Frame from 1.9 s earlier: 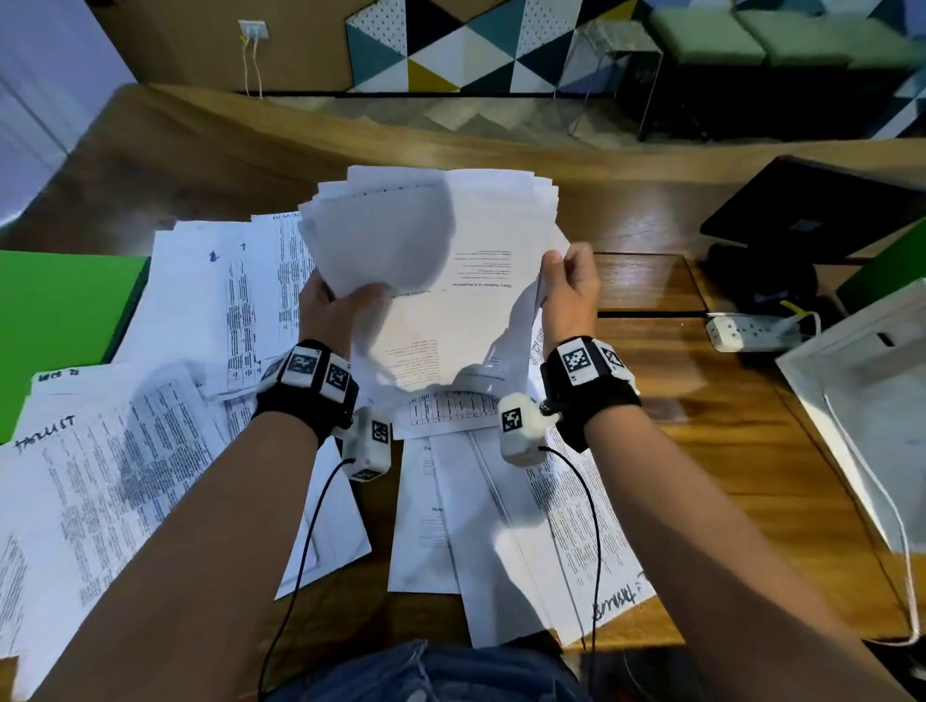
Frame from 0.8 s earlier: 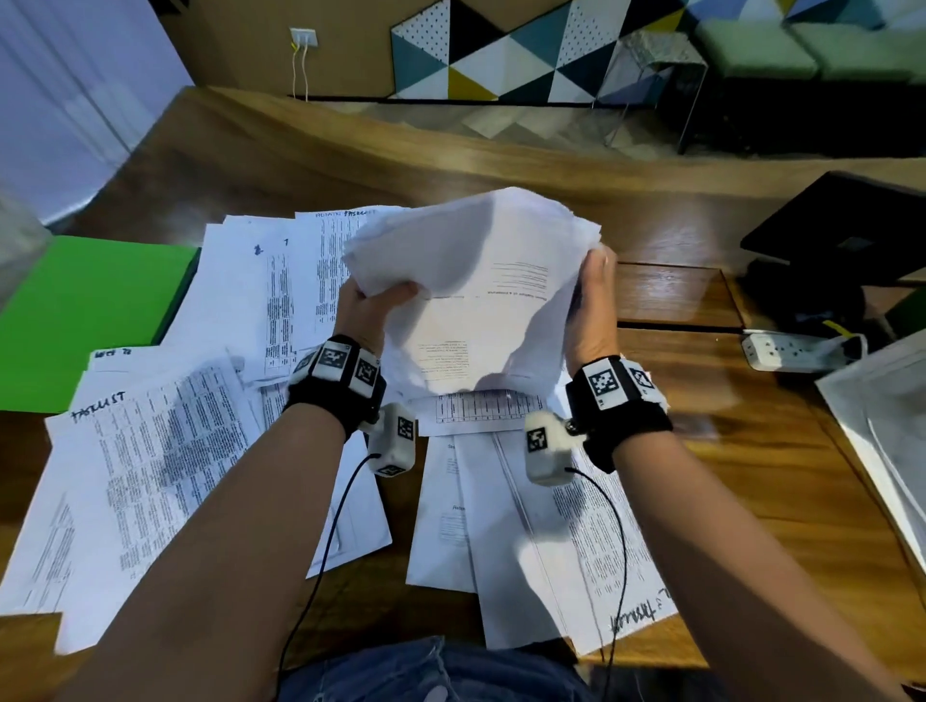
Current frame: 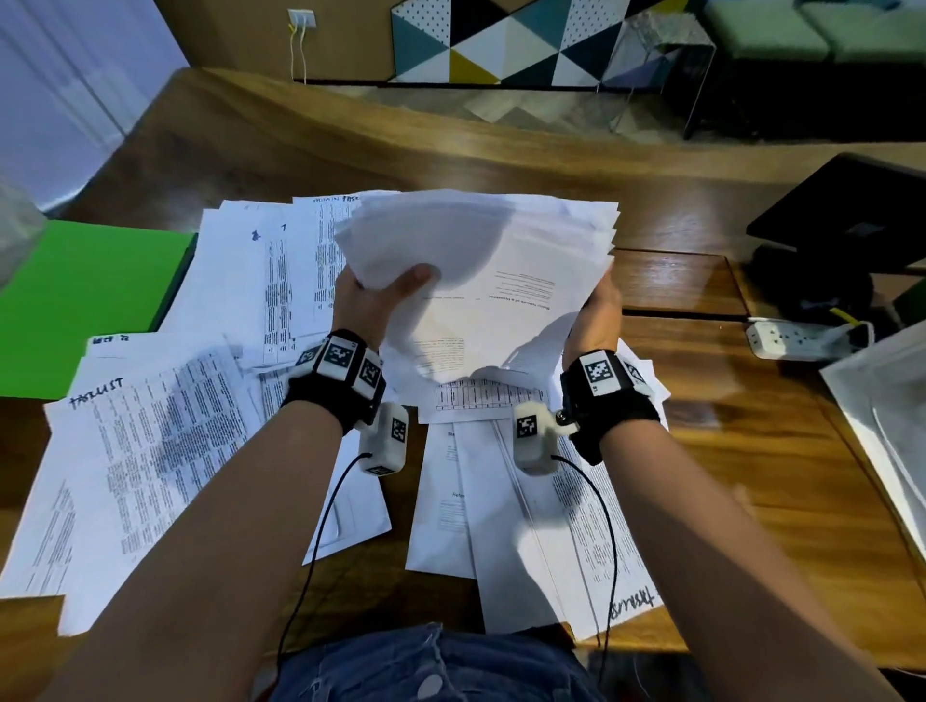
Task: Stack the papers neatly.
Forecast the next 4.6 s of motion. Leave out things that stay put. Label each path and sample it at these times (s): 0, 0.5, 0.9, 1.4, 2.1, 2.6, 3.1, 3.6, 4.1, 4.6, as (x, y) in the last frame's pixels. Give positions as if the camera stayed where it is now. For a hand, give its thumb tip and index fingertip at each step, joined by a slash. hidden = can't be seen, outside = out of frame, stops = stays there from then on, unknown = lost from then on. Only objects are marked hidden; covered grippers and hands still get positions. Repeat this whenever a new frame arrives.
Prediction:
thick stack of white papers: (475, 287) (478, 282) (476, 279) (462, 262) (382, 328) (371, 318) (372, 321) (375, 325) (364, 332) (362, 353)
printed table sheets: (477, 398) (477, 398) (477, 398) (477, 398) (491, 309) (510, 283) (489, 274) (479, 268) (520, 208) (646, 248)
left hand: (431, 266)/(403, 247) (436, 273)/(402, 249) (429, 284)/(412, 277) (412, 291)/(406, 286) (334, 346)/(318, 340) (322, 341)/(309, 337) (328, 347)/(312, 343) (333, 349)/(314, 344) (320, 352)/(304, 346) (313, 362)/(301, 352)
right hand: (591, 257)/(561, 257) (568, 260)/(571, 253) (546, 305)/(564, 251) (523, 292)/(529, 300) (536, 350)/(587, 334) (547, 328)/(569, 328) (517, 328)/(547, 323) (490, 334)/(507, 335) (532, 283)/(546, 294) (670, 293)/(689, 292)

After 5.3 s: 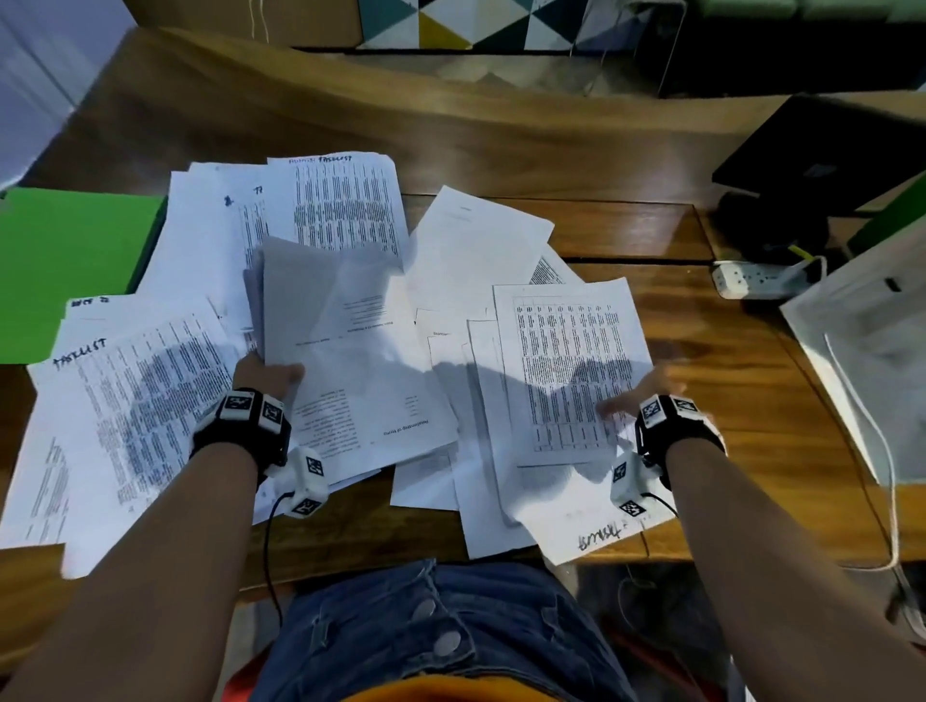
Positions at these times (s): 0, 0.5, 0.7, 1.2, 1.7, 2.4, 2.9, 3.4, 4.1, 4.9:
thick stack of white papers: (352, 359) (348, 375) (361, 373) (369, 379) (338, 410) (338, 410) (338, 410) (338, 410) (338, 410) (371, 400)
printed table sheets: (572, 372) (546, 367) (563, 316) (588, 219) (510, 269) (502, 326) (503, 347) (481, 344) (454, 188) (379, 363)
HR tasklist sheets: (579, 510) (589, 497) (630, 459) (636, 392) (532, 429) (489, 450) (481, 463) (480, 464) hidden hidden
lightly printed white sheet: (427, 478) (427, 478) (472, 404) (452, 292) (395, 313) (307, 183) (464, 352) (468, 357) (447, 210) (387, 367)
left hand: (299, 369)/(276, 363) (300, 385)/(277, 378) (312, 384)/(293, 379) (325, 379)/(299, 369) (381, 331)/(379, 333) (228, 211)/(227, 214) (393, 328)/(354, 314) (436, 339)/(401, 332) (376, 223)/(334, 204) (308, 351)/(263, 333)
right hand: (598, 411)/(667, 372) (609, 376)/(620, 375) (633, 308)/(650, 312) (647, 225)/(658, 235) (575, 306)/(578, 296) (572, 342)/(581, 330) (565, 340)/(561, 333) (534, 340)/(545, 330) (515, 234)/(550, 183) (446, 318)/(456, 290)

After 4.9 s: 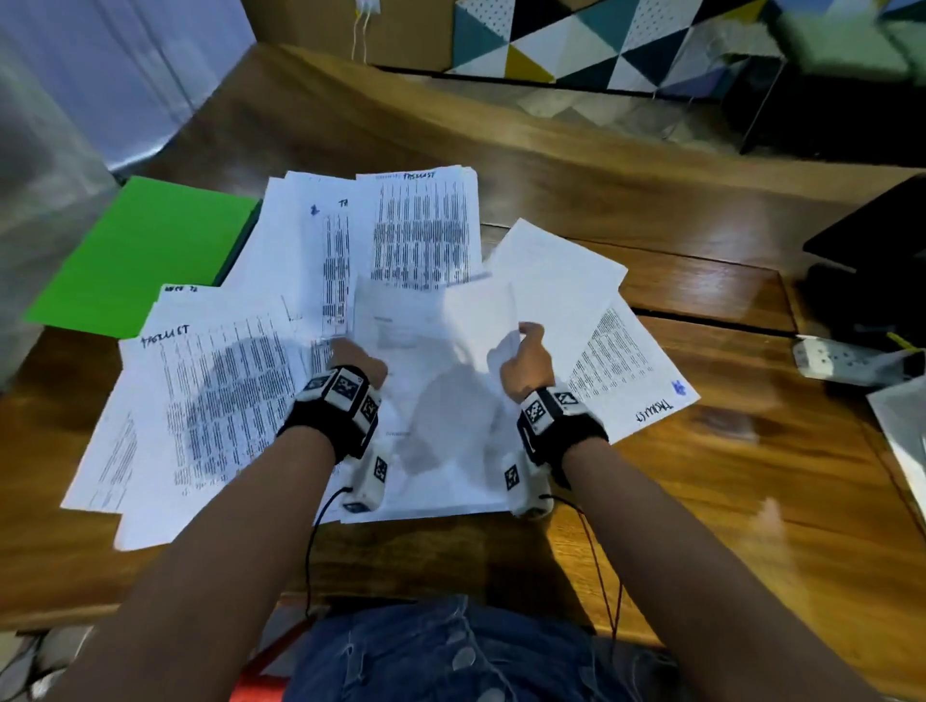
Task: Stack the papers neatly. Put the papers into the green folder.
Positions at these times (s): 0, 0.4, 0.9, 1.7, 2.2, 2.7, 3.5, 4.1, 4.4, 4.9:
thick stack of white papers: (426, 430) (433, 426) (451, 440) stops
printed table sheets: (437, 391) (433, 409) hidden hidden hidden hidden hidden hidden hidden hidden
lightly printed white sheet: (437, 391) (433, 409) hidden hidden hidden hidden hidden hidden hidden hidden
bunch of mostly blank sheets: (572, 311) (572, 311) (569, 318) (562, 282) (577, 335) (559, 346) (618, 257) (525, 280) (522, 259) (441, 412)
left hand: (371, 368)/(331, 344) (394, 386)/(344, 373) (457, 363)/(440, 309) (473, 380)/(451, 316) (457, 385)/(444, 319) (454, 385)/(431, 321) (494, 337)/(450, 300) (486, 288)/(459, 282) (454, 285)/(438, 277) (372, 394)/(357, 399)
right hand: (509, 357)/(523, 329) (480, 386)/(521, 360) (615, 362)/(628, 351) (584, 314)/(589, 317) (625, 340)/(655, 317) (585, 336)/(621, 322) (685, 277)/(691, 287) (552, 299)/(568, 272) (574, 295)/(588, 281) (508, 392)/(520, 376)

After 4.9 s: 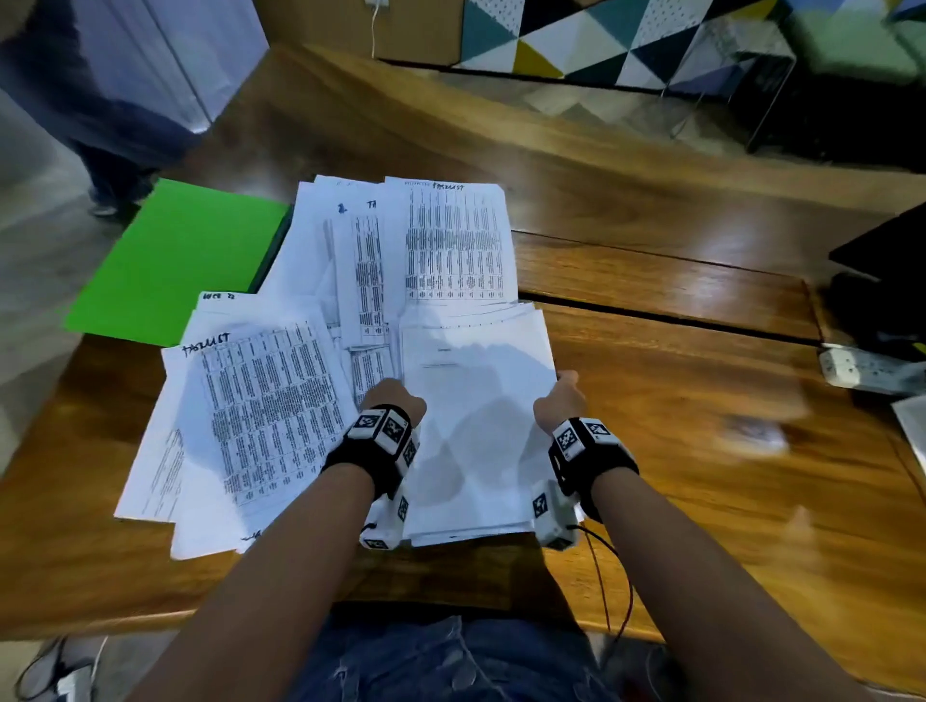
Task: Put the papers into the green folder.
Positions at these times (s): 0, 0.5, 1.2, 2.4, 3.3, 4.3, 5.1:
bunch of mostly blank sheets: (477, 420) (486, 448) (486, 448) (486, 448) hidden hidden hidden
admin tasklist sheets: (453, 249) (453, 249) (458, 173) (525, 323) (491, 370) hidden hidden
tasklist sheet with blue mark: (363, 275) (363, 275) (377, 245) (448, 308) (466, 370) (453, 393) (453, 393)
tasklist and week 22 sheets: (263, 412) (263, 412) (263, 412) (263, 412) (263, 412) (270, 414) (305, 342)
left hand: (414, 404)/(401, 409) (347, 291)/(320, 293) (360, 276)/(358, 278) (391, 309)/(384, 309) (431, 376)/(382, 346) (233, 411)/(199, 426) (264, 317)/(262, 299)
right hand: (547, 402)/(556, 386) (540, 327)/(555, 303) (532, 209)/(527, 210) (561, 376)/(548, 364) (531, 384)/(570, 371) (367, 465)/(376, 394) (398, 371)/(401, 374)

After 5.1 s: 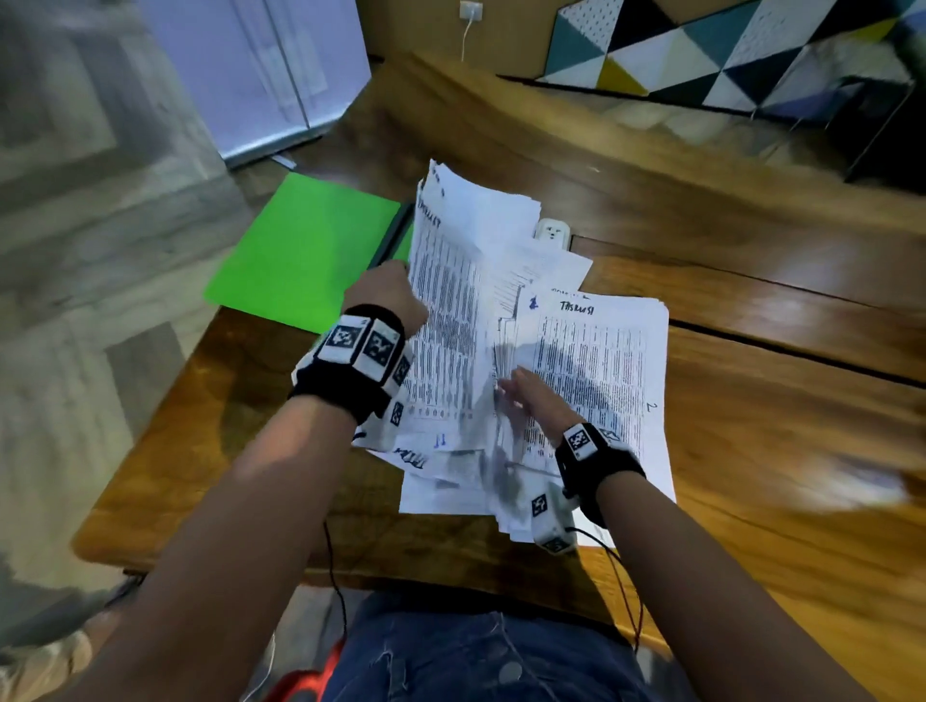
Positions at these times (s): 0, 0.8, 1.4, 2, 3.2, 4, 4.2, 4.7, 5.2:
thick stack of white papers: (593, 420) (593, 420) (593, 420) (593, 420) (586, 422) (654, 405) (632, 409) stops
tasklist and week 22 sheets: (441, 333) (679, 237) (669, 219) (639, 285) (581, 423) (659, 406) (636, 409) stops
Variable Fields title sheet: (441, 495) (441, 495) (441, 495) (441, 495) (481, 386) (532, 271) (537, 293) (533, 304) (480, 236)
small pile of white sheets: (492, 224) (492, 224) (492, 224) (492, 224) (492, 224) (492, 224) (492, 224) (492, 224) (498, 170)
left hand: (409, 306)/(404, 289) (608, 234)/(630, 217) (578, 264)/(565, 242) (595, 286)/(573, 262) (433, 392)/(423, 396) (469, 285)/(448, 279) (478, 296)/(449, 285) (466, 302)/(442, 286) (422, 249)/(404, 238)
right hand: (512, 371)/(507, 373) (600, 318)/(585, 319) (723, 298)/(747, 269) (679, 333)/(695, 295) (609, 426)/(655, 430) (704, 412)/(723, 420) (688, 415)/(701, 415) (680, 416)/(714, 418) (562, 304)/(574, 291)

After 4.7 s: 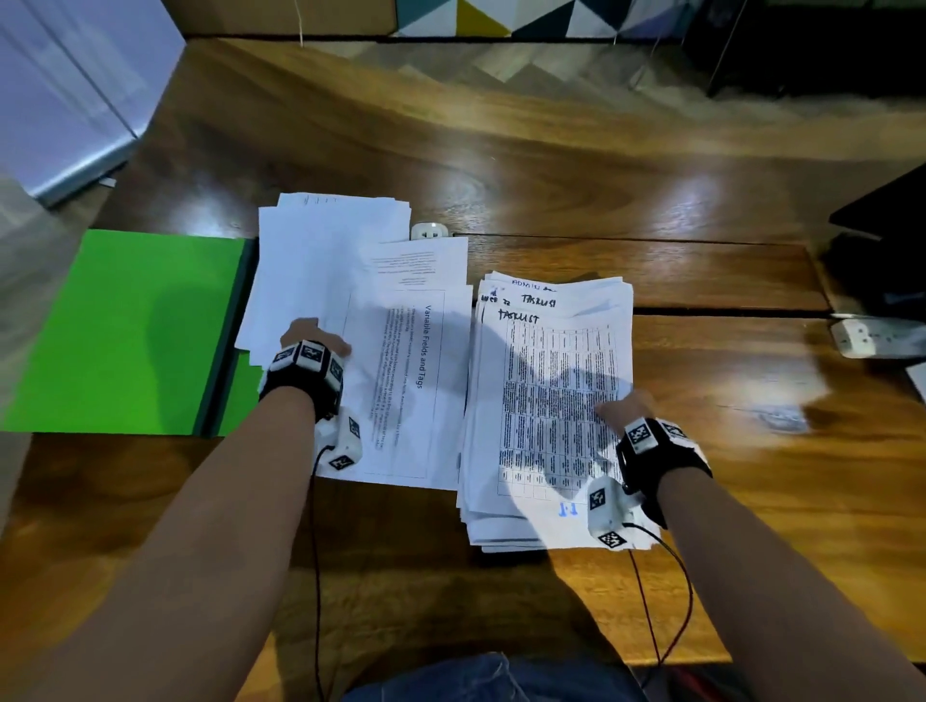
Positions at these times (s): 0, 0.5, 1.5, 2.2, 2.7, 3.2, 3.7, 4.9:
thick stack of white papers: (550, 412) (550, 412) (550, 412) (550, 412) (550, 412) (550, 412) (553, 418) (618, 265)
Variable Fields title sheet: (398, 384) (318, 327) (337, 311) (522, 279) (629, 291) (595, 339) (562, 393) (637, 311)
small pile of white sheets: (315, 261) (318, 243) (332, 240) (585, 180) (636, 211) (595, 299) hidden hidden
left hand: (347, 347)/(316, 333) (274, 302)/(251, 291) (309, 295)/(295, 291) (464, 240)/(475, 187) (513, 293)/(482, 254) (502, 310)/(484, 282) (508, 387)/(455, 389) (524, 301)/(509, 273)
right hand: (600, 416)/(633, 405) (451, 331)/(463, 308) (408, 337)/(408, 350) (531, 326)/(553, 326) (665, 312)/(704, 262) (658, 309)/(655, 302) (608, 390)/(641, 385) (649, 326)/(659, 322)

